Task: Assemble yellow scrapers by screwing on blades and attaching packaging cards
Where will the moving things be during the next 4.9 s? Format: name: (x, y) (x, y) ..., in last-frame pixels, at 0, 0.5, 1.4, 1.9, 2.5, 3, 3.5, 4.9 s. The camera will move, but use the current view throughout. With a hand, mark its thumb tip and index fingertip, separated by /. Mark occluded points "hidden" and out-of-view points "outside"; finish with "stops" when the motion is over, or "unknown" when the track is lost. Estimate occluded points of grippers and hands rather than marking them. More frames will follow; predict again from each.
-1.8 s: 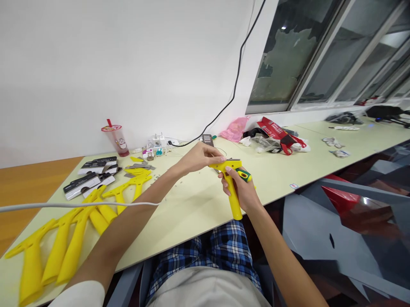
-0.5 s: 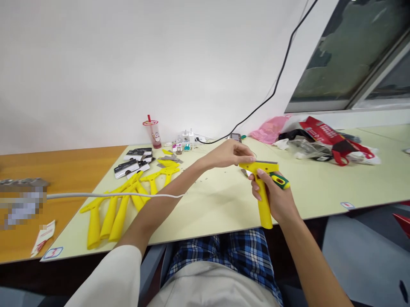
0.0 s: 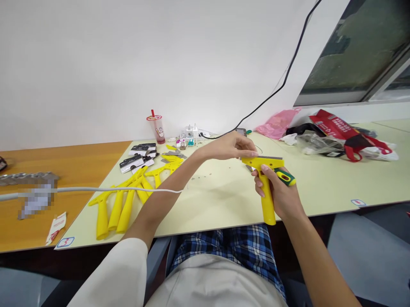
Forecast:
yellow scraper with metal blade: (266, 186) (273, 183) (256, 186) (246, 183) (220, 169) (221, 165) (223, 168) (229, 162)
green and yellow screwdriver: (281, 176) (292, 175) (267, 176) (256, 170) (224, 157) (224, 157) (225, 157) (235, 152)
left hand: (262, 158)/(257, 160) (206, 175)/(208, 172) (238, 161)/(234, 160) (235, 165)/(231, 162) (206, 155)/(203, 153) (203, 155)/(204, 158) (204, 157)/(203, 159) (201, 174)/(199, 176)
right hand: (261, 165)/(261, 168) (271, 163)/(271, 167) (250, 167)/(250, 171) (239, 163)/(239, 166) (212, 154)/(213, 159) (214, 154)/(214, 161) (215, 153)/(215, 160) (225, 147)/(225, 152)

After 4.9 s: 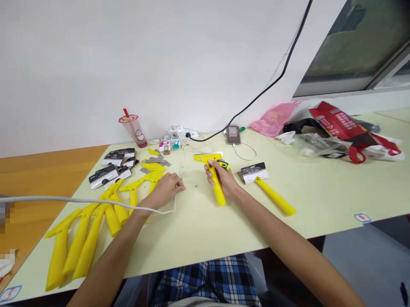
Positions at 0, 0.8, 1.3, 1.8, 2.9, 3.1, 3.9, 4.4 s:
green and yellow screwdriver: (222, 165) (218, 166) (214, 169) stops
left hand: (185, 186)/(183, 189) (211, 159)/(211, 162) (209, 166)/(205, 159) (209, 164)/(206, 159) (211, 162)/(207, 157) (211, 164)/(208, 159) (209, 164)/(206, 164) (209, 165)/(204, 166)
right hand: (209, 160)/(211, 163) (203, 164)/(205, 165) (199, 169)/(202, 168) stops

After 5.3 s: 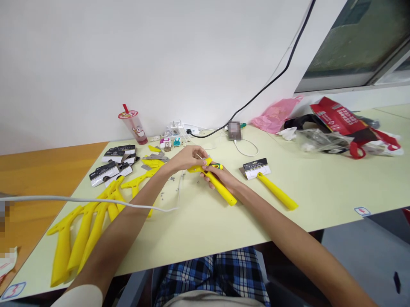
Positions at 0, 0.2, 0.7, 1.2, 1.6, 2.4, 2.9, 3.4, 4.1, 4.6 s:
yellow scraper with metal blade: (215, 181) (215, 181) (216, 177) (217, 176) (218, 176) (222, 173) (221, 173) (222, 173) (220, 168) (193, 129)
green and yellow screwdriver: (216, 165) (216, 166) (220, 163) (222, 163) (223, 162) (229, 160) (230, 161) (230, 160) (232, 158) (208, 120)
left hand: (207, 163)/(207, 158) (207, 164)/(207, 154) (208, 155)/(207, 156) (209, 155)/(209, 155) (210, 150)/(208, 152) (213, 151)/(212, 151) (213, 151)/(213, 151) (214, 151)/(214, 150) (209, 144)/(213, 138) (202, 129)/(198, 104)
right hand: (201, 169)/(203, 166) (201, 170)/(203, 166) (205, 163)/(208, 161) (206, 162)/(209, 163) (208, 161)/(210, 162) (213, 156)/(214, 159) (214, 156)/(213, 159) (215, 155)/(213, 160) (216, 148)/(215, 152) (192, 106)/(193, 112)

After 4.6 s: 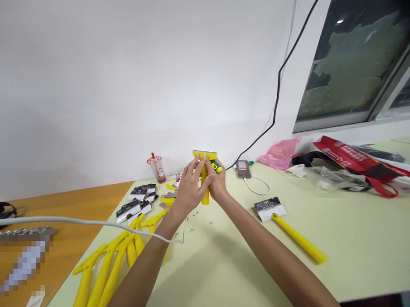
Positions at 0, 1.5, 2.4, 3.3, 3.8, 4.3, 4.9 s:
yellow scraper with metal blade: (205, 174) (176, 165) (172, 207) (174, 211) (180, 212) stops
green and yellow screwdriver: (216, 167) (215, 177) (209, 196) (206, 194) (198, 180) (200, 175) (200, 176)
left hand: (212, 175)/(208, 156) (176, 171)/(178, 149) (174, 204)/(170, 188) (177, 206)/(174, 189) (182, 208)/(180, 192) stops
right hand: (204, 159)/(205, 161) (212, 192)/(220, 183) (211, 201)/(211, 194) (206, 195)/(208, 191) (198, 182)/(198, 180) (200, 178)/(199, 174) (199, 179)/(199, 176)

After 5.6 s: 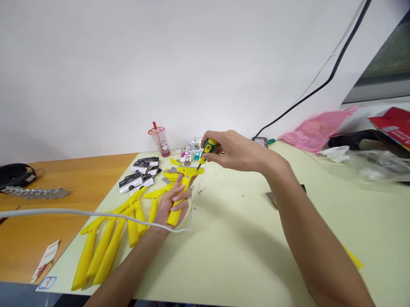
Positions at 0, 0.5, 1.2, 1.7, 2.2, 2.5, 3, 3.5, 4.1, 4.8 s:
green and yellow screwdriver: (206, 153) (206, 153) (200, 154) (200, 155) (198, 154) (200, 154) (199, 155) (197, 154) (195, 156) (198, 154)
right hand: (205, 157)/(204, 153) (205, 157)/(204, 153) (199, 156)/(192, 149) (196, 156)/(191, 148) (197, 157)/(192, 150) (198, 157)/(191, 150) (197, 158)/(190, 153) (193, 157)/(188, 149) (189, 160)/(184, 152) (193, 158)/(187, 146)

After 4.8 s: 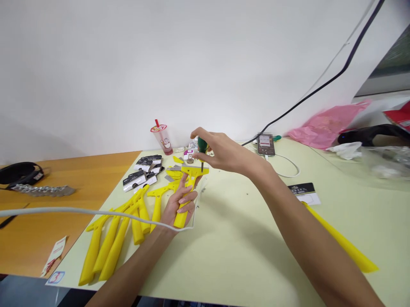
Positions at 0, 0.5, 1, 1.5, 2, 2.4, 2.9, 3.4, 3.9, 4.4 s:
yellow scraper with metal blade: (187, 193) (187, 193) (183, 189) (185, 190) (182, 188) (177, 186) (179, 187) (188, 190) (194, 193) (194, 193)
green and yellow screwdriver: (202, 151) (203, 153) (200, 151) (201, 151) (204, 147) (220, 164) (209, 172) (220, 152) (211, 156) (211, 154)
left hand: (190, 187)/(189, 169) (189, 186)/(189, 169) (186, 185)/(184, 167) (188, 185)/(185, 167) (185, 183)/(182, 167) (180, 184)/(173, 162) (182, 185)/(176, 163) (192, 187)/(190, 170) (197, 190)/(198, 172) (197, 191)/(199, 173)
right hand: (197, 155)/(191, 143) (200, 157)/(194, 150) (200, 156)/(194, 149) (196, 157)/(200, 151) (201, 150)/(201, 142) (226, 167)/(219, 163) (214, 172)/(206, 169) (220, 154)/(218, 151) (211, 156)/(210, 155) (210, 156)/(207, 151)

